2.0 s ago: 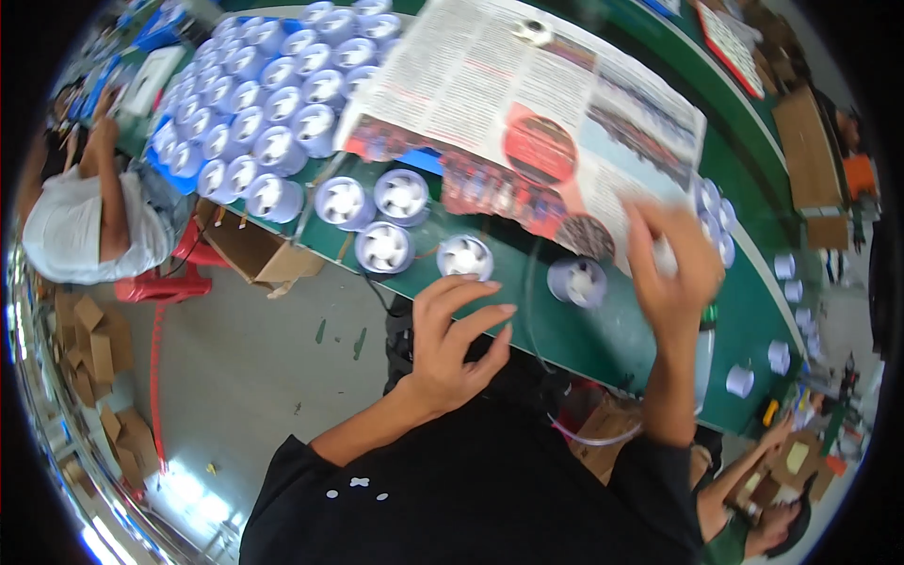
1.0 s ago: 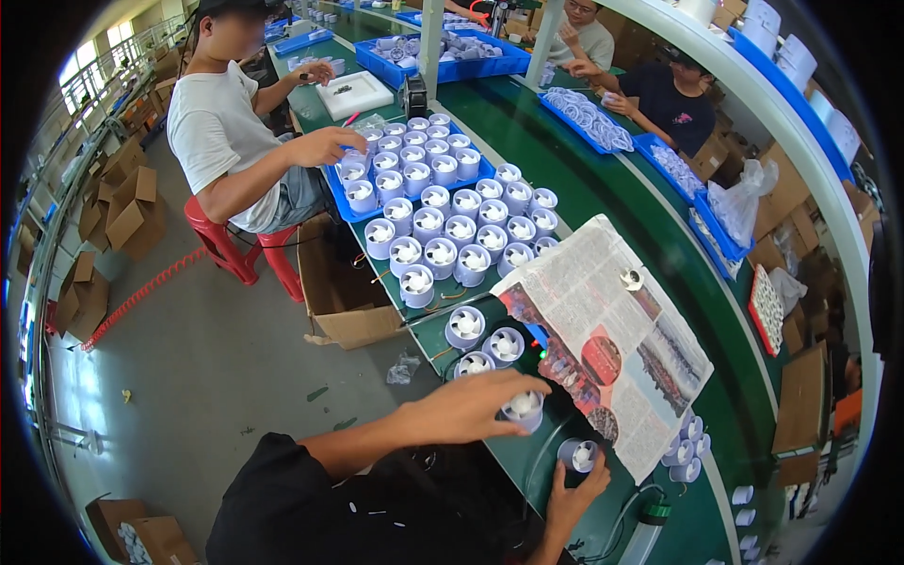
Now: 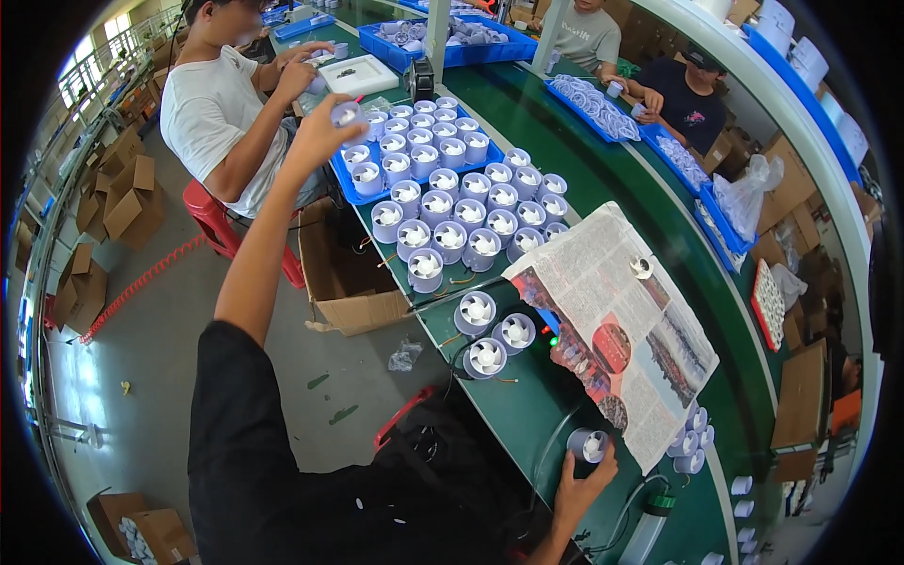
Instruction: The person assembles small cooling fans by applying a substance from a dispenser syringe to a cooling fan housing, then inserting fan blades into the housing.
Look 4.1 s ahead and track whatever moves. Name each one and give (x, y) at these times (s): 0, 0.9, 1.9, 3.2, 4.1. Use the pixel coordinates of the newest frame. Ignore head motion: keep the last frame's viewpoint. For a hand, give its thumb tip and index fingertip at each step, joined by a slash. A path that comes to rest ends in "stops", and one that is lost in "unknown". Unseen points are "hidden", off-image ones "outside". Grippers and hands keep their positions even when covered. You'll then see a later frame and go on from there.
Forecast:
lavender fan housing with white blades: (588, 445) (583, 454) (353, 119) hidden hidden
left hand: (363, 128)/(347, 102) (427, 154)/(433, 149) (373, 129)/(347, 103) (412, 236)/(416, 237) (524, 429)/(529, 426)
right hand: (569, 457)/(609, 440) (563, 462)/(600, 452) (572, 464)/(590, 449) (565, 478)/(571, 472) outside

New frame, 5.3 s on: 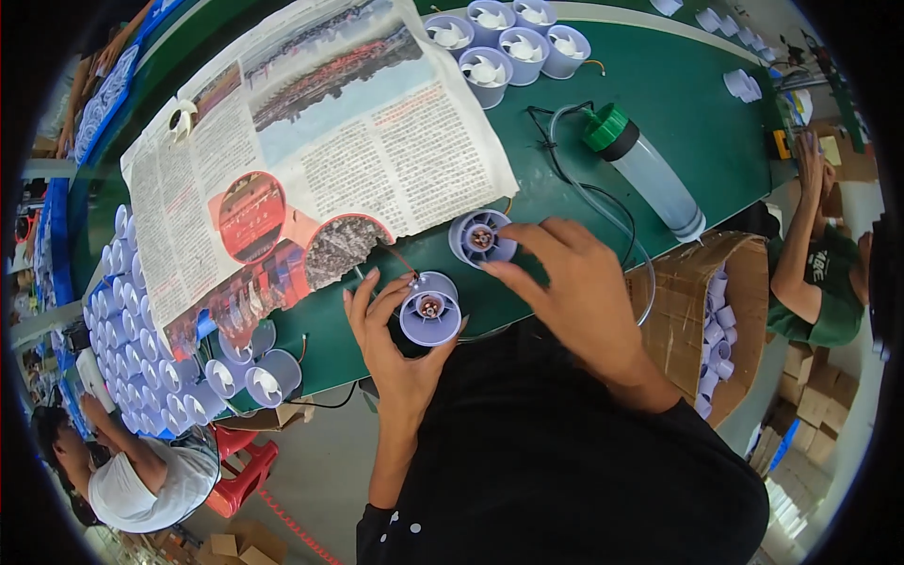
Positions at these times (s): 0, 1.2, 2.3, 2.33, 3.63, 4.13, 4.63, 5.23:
lavender fan housing: (429, 311) (432, 286) (447, 278) (447, 278) (437, 264) (440, 258) (445, 257) (423, 279)
lavender fan housing: (482, 237) (465, 230) (465, 230) (465, 230) (480, 232) (481, 231) (483, 230) (475, 235)
dispenser syringe with green cap: (644, 172) (662, 178) (506, 247) (505, 247) (616, 201) (609, 192) (585, 206) (681, 163)
left hand: (450, 318)/(413, 280) (461, 298)/(412, 252) (471, 299)/(422, 250) (471, 299)/(423, 250) (476, 272)/(460, 226) (483, 268)/(465, 222) (486, 267)/(468, 221) (465, 286)/(406, 245)
right hand: (498, 269)/(517, 242) (842, 214)/(709, 8) (746, 291)/(540, 41) (746, 291)/(540, 41) (804, 234)/(700, 77) (786, 187)/(662, 64) (765, 203)/(664, 48) (797, 153)/(732, 85)

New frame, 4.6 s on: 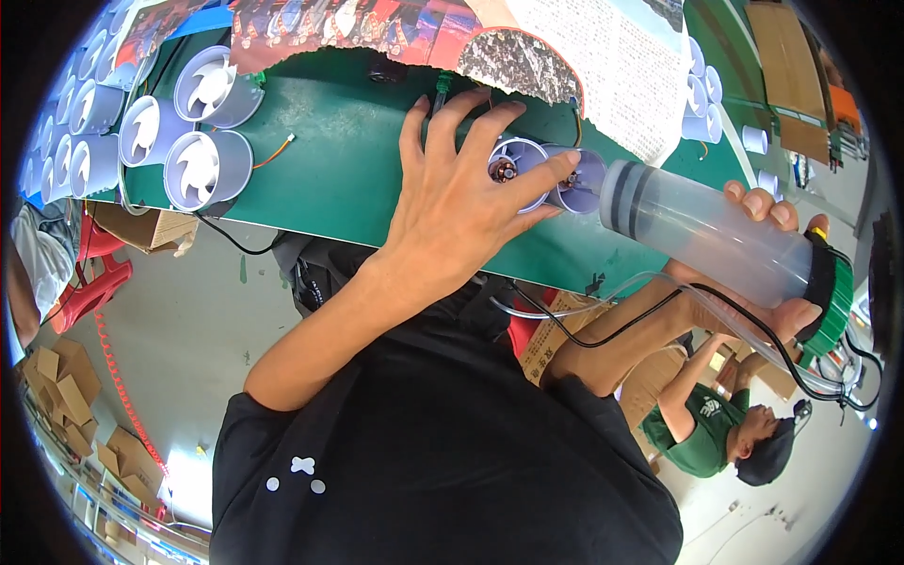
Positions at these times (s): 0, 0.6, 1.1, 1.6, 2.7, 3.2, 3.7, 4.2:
lavender fan housing: (517, 172) (498, 178) (489, 187) (461, 193) (431, 223) (439, 206) (426, 208) hidden
dispenser syringe with green cap: (722, 244) (730, 264) (761, 316) (659, 241) (678, 253) stops
white fan blade rotor: hidden hidden hidden hidden outside (441, 208) (418, 213) hidden
left hand: (532, 211)/(570, 162) (503, 214)/(510, 132) (482, 219)/(490, 145) (467, 226)/(450, 147) (436, 268)/(418, 178) (435, 246)/(431, 151) (427, 247)/(404, 154) unknown
right hand: (802, 332)/(812, 215) (797, 321)/(789, 252) (785, 342)/(792, 297) (645, 210)/(689, 189) (555, 36)/outside (494, 192)/(504, 184) (535, 229)/(565, 278) (637, 227)/(598, 255)

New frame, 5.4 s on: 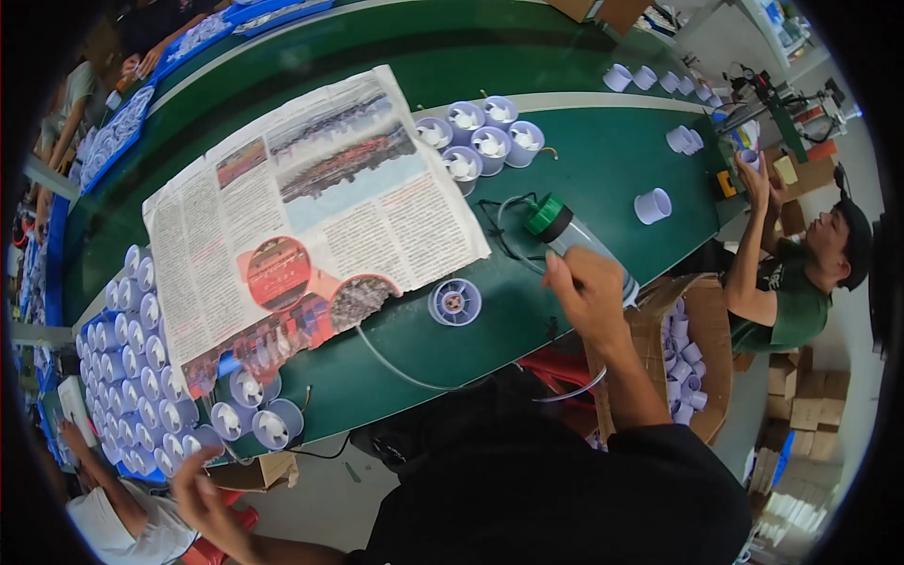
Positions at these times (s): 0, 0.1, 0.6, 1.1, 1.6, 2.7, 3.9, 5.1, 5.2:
lavender fan housing: (455, 302) (455, 302) (460, 315) (444, 327) (443, 328) (454, 368) (446, 315) stops
white fan blade rotor: hidden hidden hidden hidden hidden (273, 294) (273, 294) (275, 301) (304, 296)
torn newspaper sheet: (304, 226) (304, 226) (304, 226) (307, 220) (314, 177) outside outside stops
left hand: (203, 476)/(198, 456) (267, 472)/(279, 472) (475, 332)/(446, 292) (460, 342)/(422, 302) (458, 343)/(423, 307) (468, 389)/(427, 353) (464, 337)/(419, 298) stops
right hand: (544, 259)/(556, 281) (581, 207)/(592, 230) (524, 210)/(530, 212) (482, 190)/(489, 142) (465, 108)/(446, 114) outside (271, 265)/(246, 266) (310, 278)/(283, 282) (325, 273)/(298, 277)

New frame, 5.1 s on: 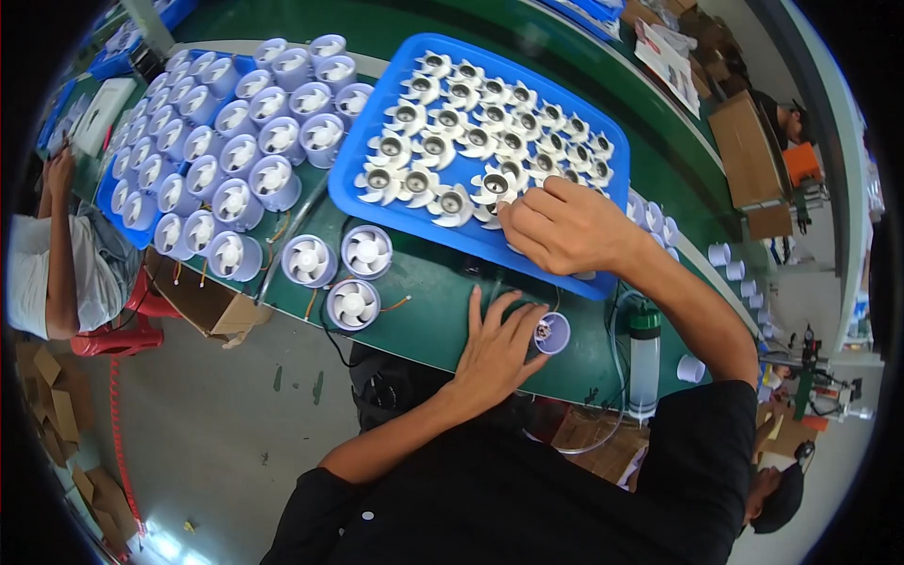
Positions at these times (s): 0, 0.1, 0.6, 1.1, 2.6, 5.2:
lavender fan housing: (551, 332) (551, 335) (546, 343) (544, 348) (104, 188) hidden
lavender fan housing: (691, 369) (691, 369) (691, 369) (691, 369) (691, 369) (688, 347)
white fan blade rotor: (492, 215) (521, 235) (557, 341) (549, 342) hidden hidden
left hand: (543, 353)/(542, 306) (542, 355)/(545, 309) (531, 362)/(546, 312) (529, 366)/(545, 317) (111, 188)/(98, 183) unknown
right hand: (524, 226)/(508, 208) (538, 234)/(525, 218) (576, 343)/(573, 343) (563, 351)/(562, 345) (573, 322)/(574, 338) (679, 366)/(685, 365)

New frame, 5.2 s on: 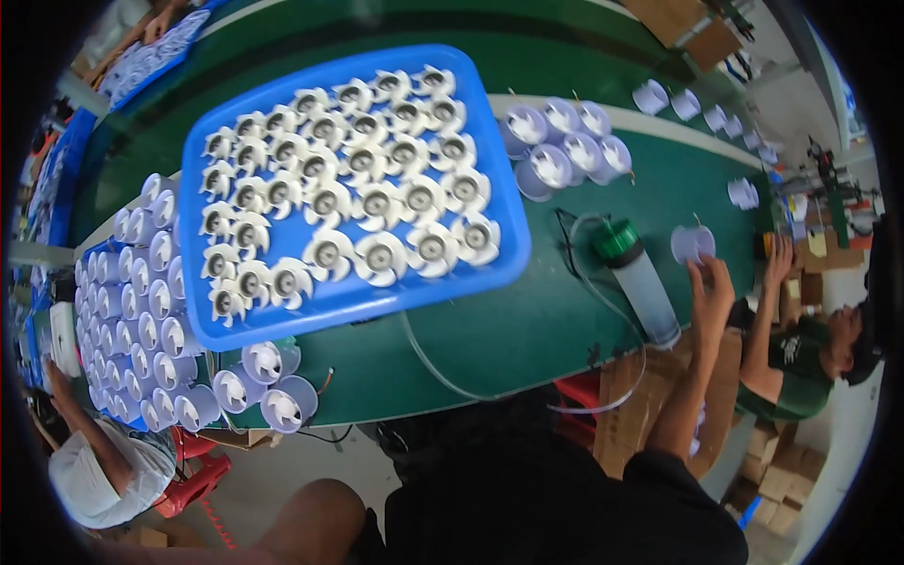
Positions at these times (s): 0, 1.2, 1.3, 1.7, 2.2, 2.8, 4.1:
lavender fan housing: (692, 244) (497, 333) (497, 333) (492, 349) stops
dispenser syringe with green cap: (638, 282) (642, 279) (676, 277) (695, 280) (623, 309) (635, 306) (646, 276)
right hand: (692, 265)/(698, 260) (621, 276)/(646, 233) (655, 281)/(681, 229) (799, 328)/(747, 194) (738, 400)/(693, 212) (752, 393)/(689, 249) (616, 262)/(646, 220)

